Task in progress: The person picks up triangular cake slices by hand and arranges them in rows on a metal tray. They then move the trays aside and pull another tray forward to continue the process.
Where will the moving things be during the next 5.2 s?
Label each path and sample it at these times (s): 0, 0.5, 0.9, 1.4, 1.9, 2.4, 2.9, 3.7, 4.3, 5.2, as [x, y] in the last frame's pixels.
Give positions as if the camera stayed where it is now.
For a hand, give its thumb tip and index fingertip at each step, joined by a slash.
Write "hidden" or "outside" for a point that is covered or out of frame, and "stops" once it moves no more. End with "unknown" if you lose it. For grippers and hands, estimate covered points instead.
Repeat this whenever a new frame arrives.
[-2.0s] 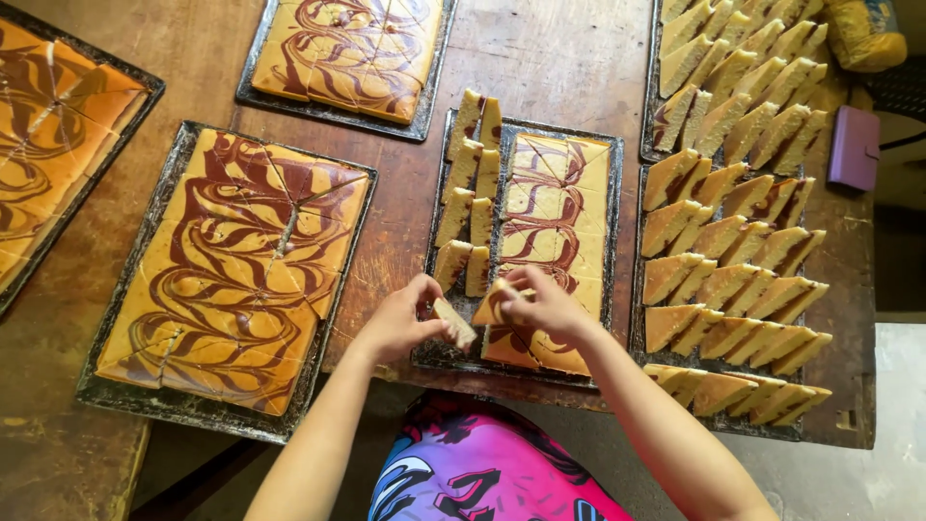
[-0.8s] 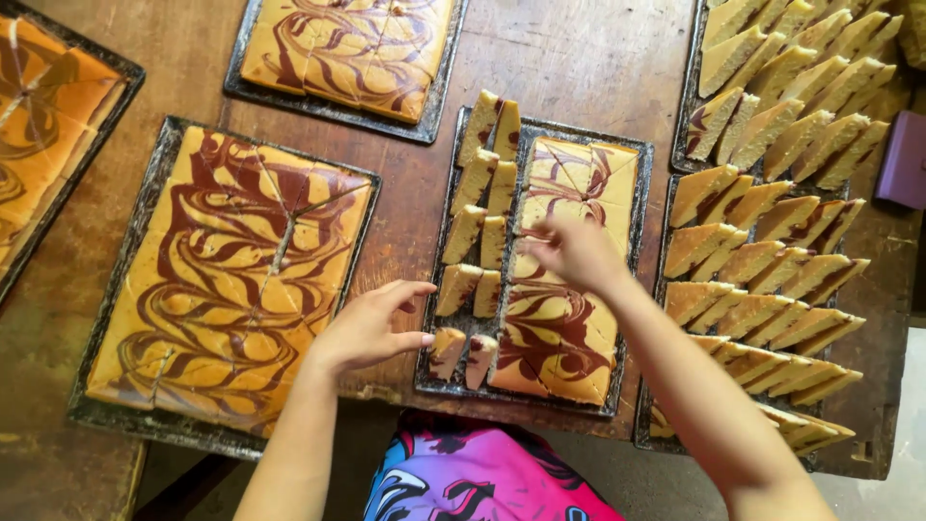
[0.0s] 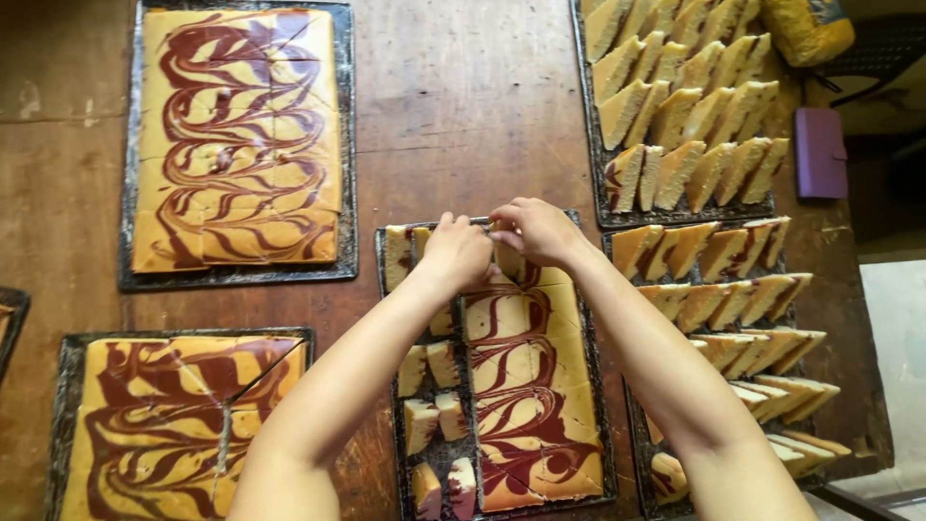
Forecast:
triangular cake slice: hidden hidden [549, 237] [570, 270] [573, 235] [563, 238] stops
triangular cake slice: hidden hidden hidden hidden hidden hidden [557, 320] [587, 284] [552, 299] [556, 298]
triangular cake slice: hidden hidden hidden hidden hidden hidden [623, 294] [633, 309] [590, 289] [590, 306]
left hand: [493, 276]/[475, 258] [469, 232]/[478, 187] [479, 240]/[470, 214] [545, 218]/[540, 215] [539, 235]/[540, 221] [544, 234]/[544, 207] [570, 332]/[550, 298] [595, 320]/[595, 254] [541, 291]/[549, 270] [581, 366]/[571, 346]
right hand: [495, 235]/[493, 220] [495, 244]/[495, 199] [547, 242]/[577, 229] [568, 281]/[584, 271] [574, 256]/[587, 249] [562, 271]/[570, 281] [636, 292]/[634, 293] [654, 296]/[634, 284] [571, 302]/[600, 261] [610, 342]/[620, 338]

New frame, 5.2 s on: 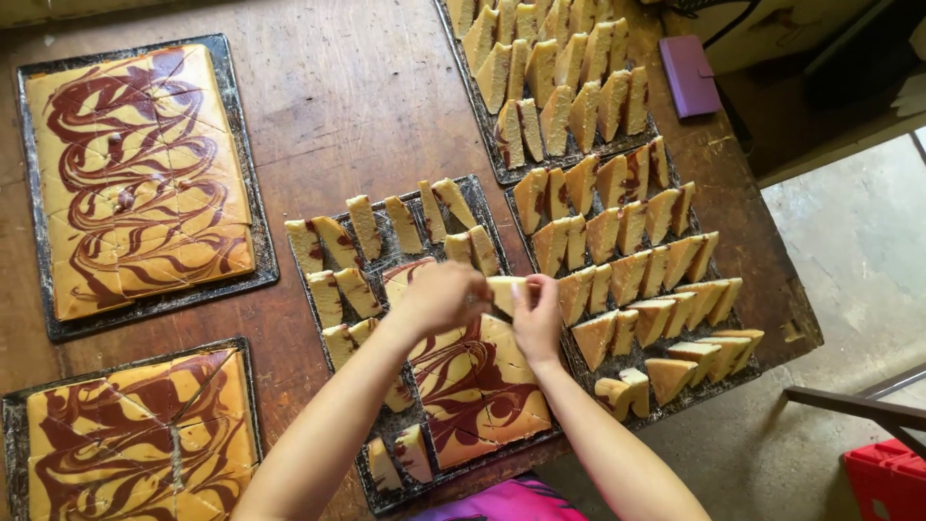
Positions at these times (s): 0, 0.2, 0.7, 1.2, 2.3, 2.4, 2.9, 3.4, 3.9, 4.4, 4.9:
triangular cake slice: hidden [494, 335] [475, 313] hidden [462, 307] stops
triangular cake slice: [508, 294] [536, 317] [528, 326] [505, 310] [488, 301] stops
triangular cake slice: hidden hidden hidden hidden [512, 379] [511, 380] [504, 367] [479, 358] [478, 367] [483, 364] [483, 359]
triangular cake slice: hidden hidden hidden hidden [537, 374] [538, 373] [547, 347] [505, 359] [507, 354] stops
triangular cake slice: hidden hidden hidden hidden hidden hidden hidden hidden [498, 412] [508, 402] [567, 383]
left hand: [485, 311]/[475, 297] [509, 341]/[490, 308] [497, 292]/[487, 267] [510, 321]/[509, 292] [522, 410]/[503, 375] [515, 407]/[508, 366] [523, 375]/[508, 324] [497, 373]/[491, 343] [488, 371]/[476, 341] [497, 361]/[487, 350] [547, 412]/[527, 376]
right hand: [515, 287]/[525, 282] [562, 316]/[562, 312] [558, 324]/[554, 320] [521, 299]/[512, 299] [562, 383]/[558, 376] [561, 382]/[558, 375] [563, 359]/[558, 343] [507, 385]/[525, 344] [504, 376]/[524, 358] [533, 400]/[539, 396] [601, 387]/[595, 378]

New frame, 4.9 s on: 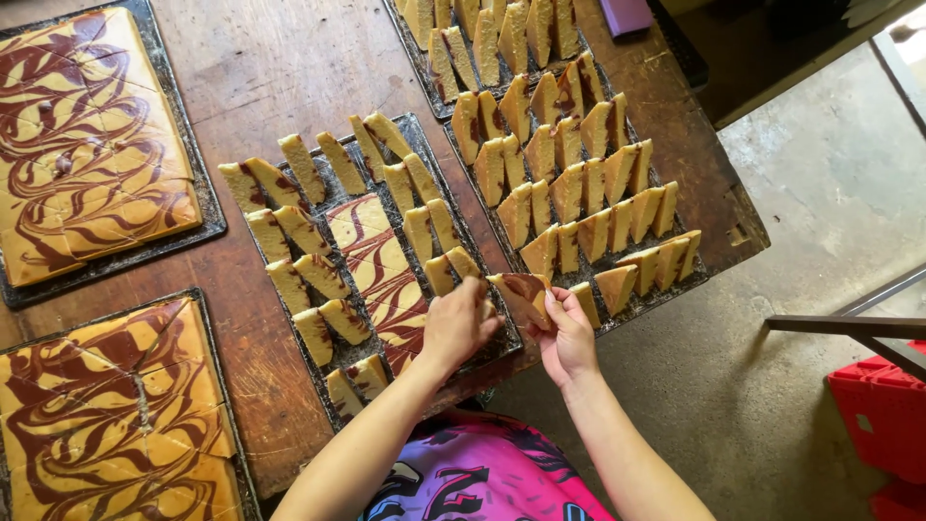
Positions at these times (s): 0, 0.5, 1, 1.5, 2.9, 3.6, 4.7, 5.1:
triangular cake slice: hidden [472, 314] [461, 336] [464, 326] stops
triangular cake slice: [522, 297] [503, 325] [487, 313] stops
left hand: [502, 324]/[482, 292] [498, 331]/[492, 297] [457, 327]/[456, 313] [445, 323]/[434, 280] [338, 210]/[334, 167] [335, 219]/[334, 199] [356, 242]/[354, 206] [350, 268]/[354, 243]
right hand: [553, 295]/[548, 289] [510, 306]/[502, 304] [491, 334]/[484, 289] [493, 309]/[494, 265] [381, 198]/[364, 184] [339, 277]/[359, 256] [394, 238]/[383, 221] [368, 312]/[382, 288]

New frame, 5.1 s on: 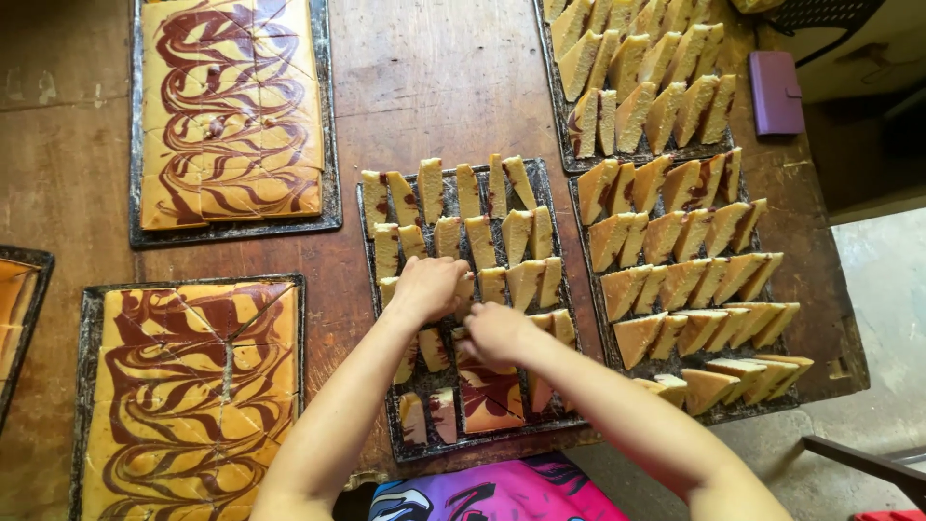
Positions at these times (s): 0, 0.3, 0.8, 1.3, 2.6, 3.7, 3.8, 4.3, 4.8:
metal tray of cake slices: [470, 307] [470, 307] [470, 307] [470, 307] [470, 307] [470, 307] [470, 307] [470, 307] [471, 211]
triangular cake slice: hidden hidden [496, 362] [481, 342] stops
triangular cake slice: hidden hidden hidden [487, 409] [507, 403] [491, 394] stops
left hand: [452, 301]/[461, 276] [463, 283]/[458, 248] [492, 385]/[493, 357] [476, 346]/[477, 321] [524, 422]/[521, 388] [442, 495]/[443, 465] [438, 494]/[440, 469] [423, 449]/[431, 442] [407, 345]/[413, 349]
right hand: [461, 352]/[477, 330] [477, 355]/[476, 328] [526, 336]/[510, 312] [514, 354]/[520, 334] [530, 391]/[520, 370] [556, 423]/[555, 423] [567, 430]/[560, 434] [565, 425]/[551, 420] [542, 337]/[531, 334]

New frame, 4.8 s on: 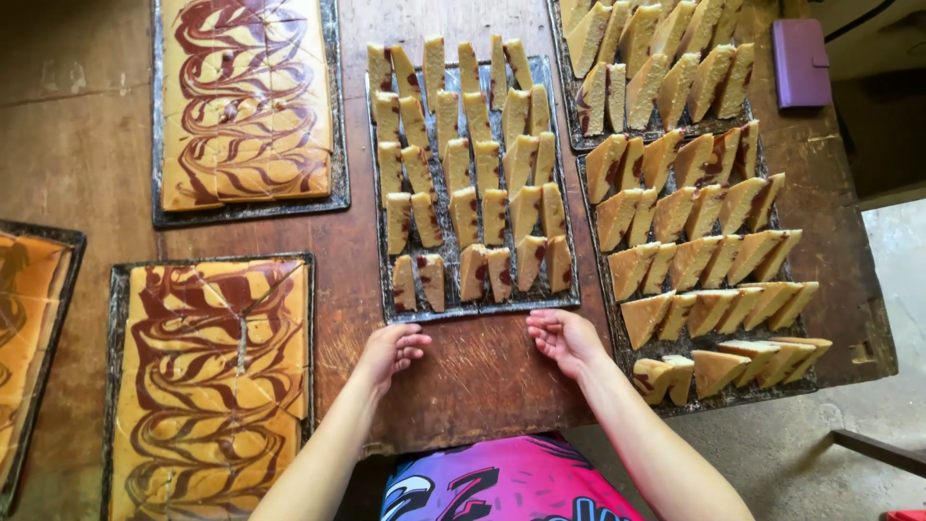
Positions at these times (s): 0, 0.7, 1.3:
metal tray of cake slices: [470, 188] [451, 70] [446, 50]
left hand: [410, 325]/[417, 329] [410, 205]/[416, 210] [404, 180]/[412, 186]
right hand: [547, 316]/[536, 314] [534, 192]/[524, 191] [511, 170]/[501, 170]

